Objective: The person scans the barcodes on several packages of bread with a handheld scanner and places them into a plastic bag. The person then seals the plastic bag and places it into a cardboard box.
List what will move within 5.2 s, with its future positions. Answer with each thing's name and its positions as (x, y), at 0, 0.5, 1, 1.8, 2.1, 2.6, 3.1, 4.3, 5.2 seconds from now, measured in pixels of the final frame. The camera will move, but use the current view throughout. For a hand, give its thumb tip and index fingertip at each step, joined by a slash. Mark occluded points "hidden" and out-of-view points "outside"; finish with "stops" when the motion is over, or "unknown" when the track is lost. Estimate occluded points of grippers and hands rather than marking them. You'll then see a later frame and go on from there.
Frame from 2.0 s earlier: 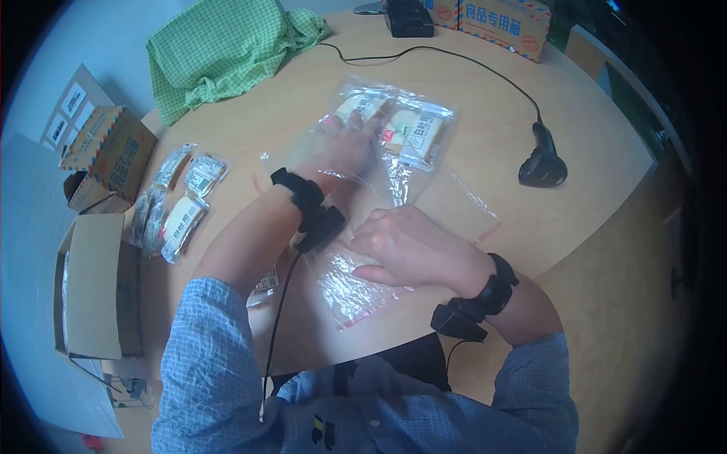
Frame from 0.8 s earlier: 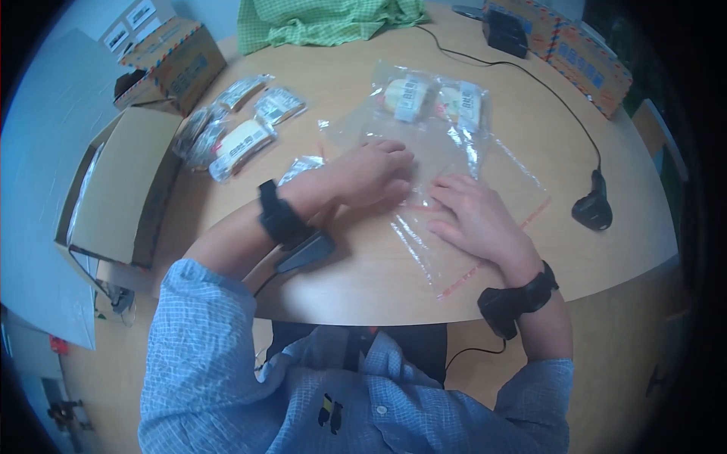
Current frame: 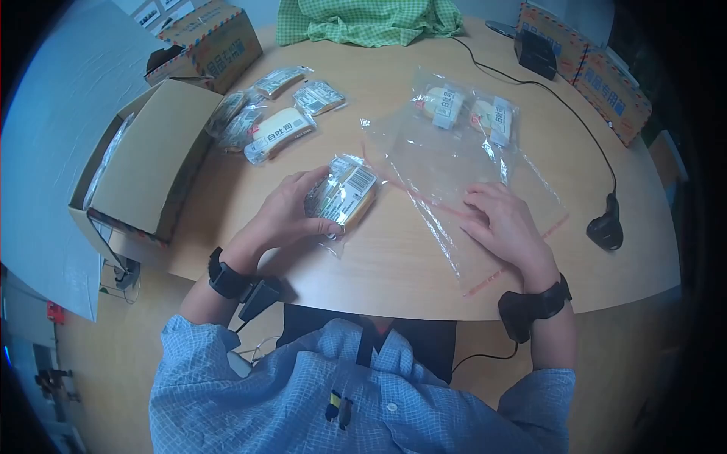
clear plastic bag: (449, 150) (449, 150) (449, 150) (457, 146) (460, 148) (463, 144) (462, 144) (455, 140) (455, 140)
packaged bread slice: (343, 195) (329, 208) (435, 193) (452, 189) (444, 141) (489, 136) (494, 130) (499, 112) (499, 112)
packaged bread slice: (279, 132) (279, 132) (279, 132) (279, 132) (279, 132) (279, 132) (279, 132) (290, 120) (302, 164)
left hand: (341, 237)/(325, 165) (306, 189)/(317, 162) (427, 163)/(440, 156) (443, 184)/(433, 164) (428, 140)/(423, 121) (480, 132)/(469, 107) (481, 158)/(481, 131) (301, 130)/(279, 102) (289, 140)/(291, 134)
right hand: (470, 224)/(472, 202) (472, 222)/(474, 207) (479, 220)/(478, 192) (475, 212)/(486, 157) (475, 215)/(484, 202) (466, 216)/(475, 206) stops

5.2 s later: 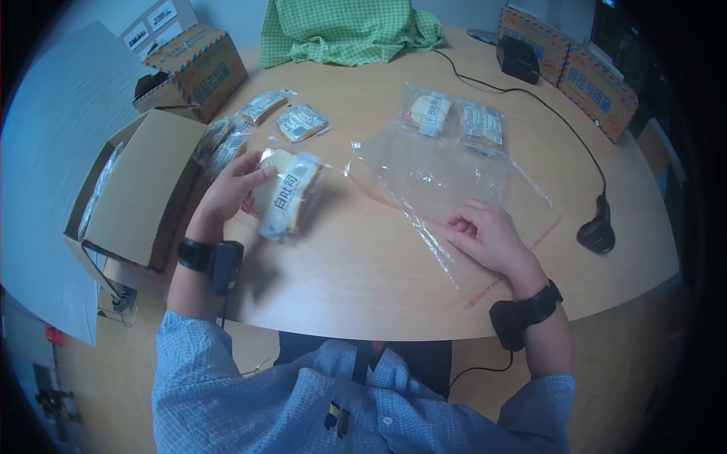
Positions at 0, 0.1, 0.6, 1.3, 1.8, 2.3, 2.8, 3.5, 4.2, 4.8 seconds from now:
packaged bread slice: (286, 193) (308, 206) (425, 234) (434, 193) (429, 194) (413, 199) (405, 193) (416, 195) stops
packaged bread slice: (265, 107) (265, 107) (265, 107) (265, 107) (265, 107) (265, 107) (265, 103) (309, 138) (341, 213) (310, 201)
left hand: (272, 170)/(275, 163) (294, 175)/(302, 168) (412, 204)/(420, 203) (418, 167)/(414, 145) (417, 179)/(411, 155) (279, 125)/(277, 116) (263, 118)/(253, 108) (276, 141)/(294, 144) (342, 217)/(328, 167) (336, 184)/(339, 159)
right hand: (454, 236)/(457, 224) (454, 235)/(457, 224) (454, 230)/(457, 215) (456, 228)/(468, 184) (457, 225)/(464, 184) (458, 213)/(451, 188) (456, 201)/(445, 182) (460, 203)/(454, 185) (449, 208)/(462, 181) (456, 206)/(459, 184)

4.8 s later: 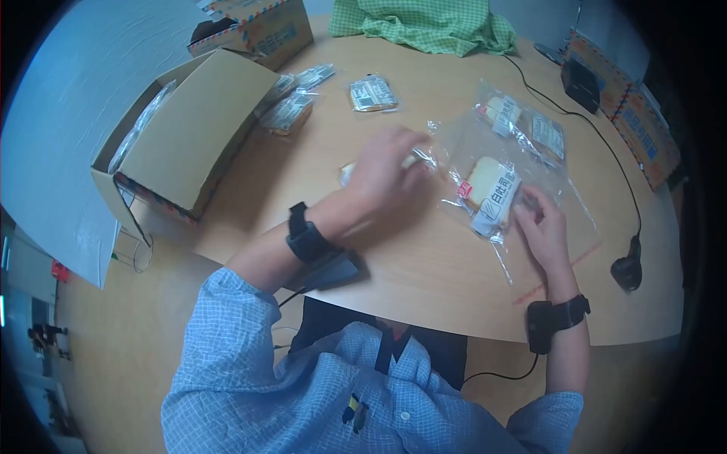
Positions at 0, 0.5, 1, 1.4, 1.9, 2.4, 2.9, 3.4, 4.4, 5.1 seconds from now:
packaged bread slice: (491, 194) (492, 183) (490, 190) (501, 191) (509, 201) (506, 210) (501, 213) (490, 214) (493, 213) (513, 192)
packaged bread slice: (289, 111) (289, 111) (289, 111) (289, 111) (289, 111) (289, 111) (289, 111) (289, 111) (344, 111) (351, 122)
left hand: (418, 161)/(426, 137) (479, 207)/(471, 180) (479, 202)/(467, 182) (491, 199)/(487, 195) (486, 202)/(488, 195) (488, 205)/(491, 194) (425, 151)/(428, 129) (274, 145)/(254, 120) (333, 124)/(329, 112) (474, 202)/(474, 206)
right hand: (518, 211)/(524, 190) (517, 213)/(520, 191) (513, 218)/(516, 191) (515, 217)/(519, 191) (514, 212)/(530, 179) (512, 214)/(527, 177) (513, 216)/(529, 177) (512, 217)/(522, 180) (509, 216)/(517, 181) (534, 195)/(543, 169)

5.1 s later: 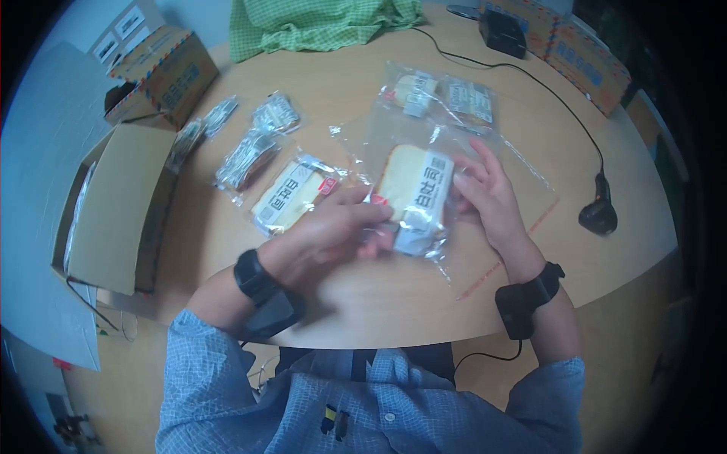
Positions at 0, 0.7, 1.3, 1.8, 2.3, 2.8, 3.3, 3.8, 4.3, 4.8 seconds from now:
clear plastic bag: (420, 138) (430, 143) (423, 149) (423, 146) (423, 146) (426, 149) (436, 141) (425, 146) (420, 153) (422, 153)
packaged bread slice: (416, 195) (426, 173) (415, 111) (407, 95) stops
left hand: (387, 209)/(393, 210) (404, 175)/(410, 188) (400, 136)/(402, 130) (384, 117)/(388, 113) (403, 138)/(395, 122) (425, 145)/(418, 123) (460, 112)/(462, 98) (440, 222)/(447, 196) (270, 197)/(274, 179) (285, 214)/(257, 169)
right hand: (459, 177)/(468, 142) (472, 194)/(484, 137) (455, 197)/(450, 157) (453, 196)/(446, 161) (457, 194)/(454, 156) (490, 171)/(518, 121) (488, 173)/(517, 120) (484, 177)/(502, 125) (471, 185)/(489, 131) (468, 185)/(483, 135)

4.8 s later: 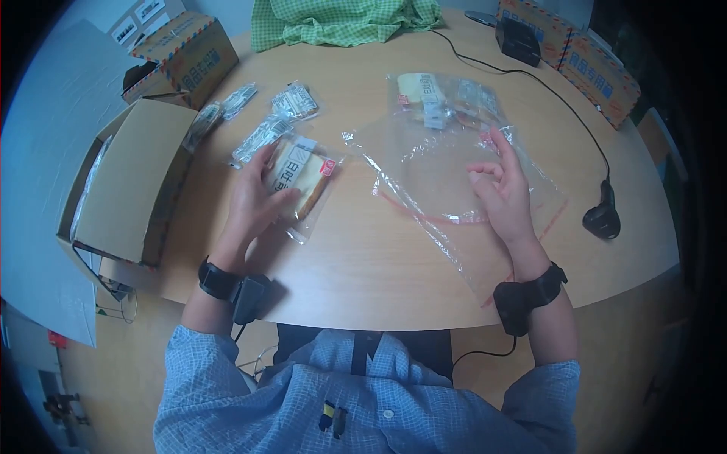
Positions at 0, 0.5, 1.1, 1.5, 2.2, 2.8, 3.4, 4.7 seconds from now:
clear plastic bag: (434, 148) (435, 149) (440, 140) (438, 140) (448, 135) (447, 134) (426, 143) (422, 136)
packaged bread slice: (300, 179) (406, 264) (430, 172) (460, 141) (478, 120) (478, 100) (467, 98) (467, 98)
packaged bread slice: (260, 140) (260, 140) (260, 140) (260, 140) (260, 140) (260, 140) (256, 133) (302, 168)
packaged bread slice: (203, 124) (203, 124) (203, 124) (203, 124) (203, 124) (203, 124) (203, 124) (262, 129)
left hand: (298, 194)/(275, 149) (396, 252)/(409, 217) (409, 161)/(405, 149) (448, 148)/(435, 119) (479, 147)/(450, 113) (472, 121)/(451, 106) (239, 133)/(241, 127) (257, 151)/(253, 131)
right hand: (476, 176)/(492, 130) (482, 169)/(494, 125) (489, 169)/(487, 129) (472, 177)/(473, 145) (476, 180)/(473, 139) (476, 178)/(470, 144) (462, 184)/(455, 165) (453, 184)/(445, 166)

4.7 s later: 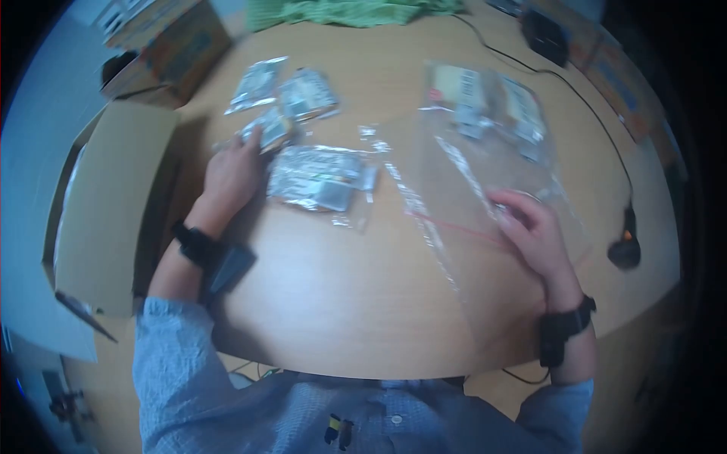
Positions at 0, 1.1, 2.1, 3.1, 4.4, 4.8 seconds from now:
clear plastic bag: (471, 157) (474, 168) (495, 177) (533, 193) (526, 182) (524, 178)
packaged bread slice: (268, 129) (261, 172) (258, 192) stops
left hand: (261, 156)/(256, 130) (255, 194)/(252, 166) (467, 213)/(480, 167) (467, 111)/(480, 91) (486, 116)/(496, 105) (487, 134)/(497, 114)
right hand: (502, 219)/(494, 196) (509, 209)/(504, 182) (532, 212)/(532, 179) (564, 210)/(577, 152) (564, 208)/(577, 152) (572, 207)/(584, 151)

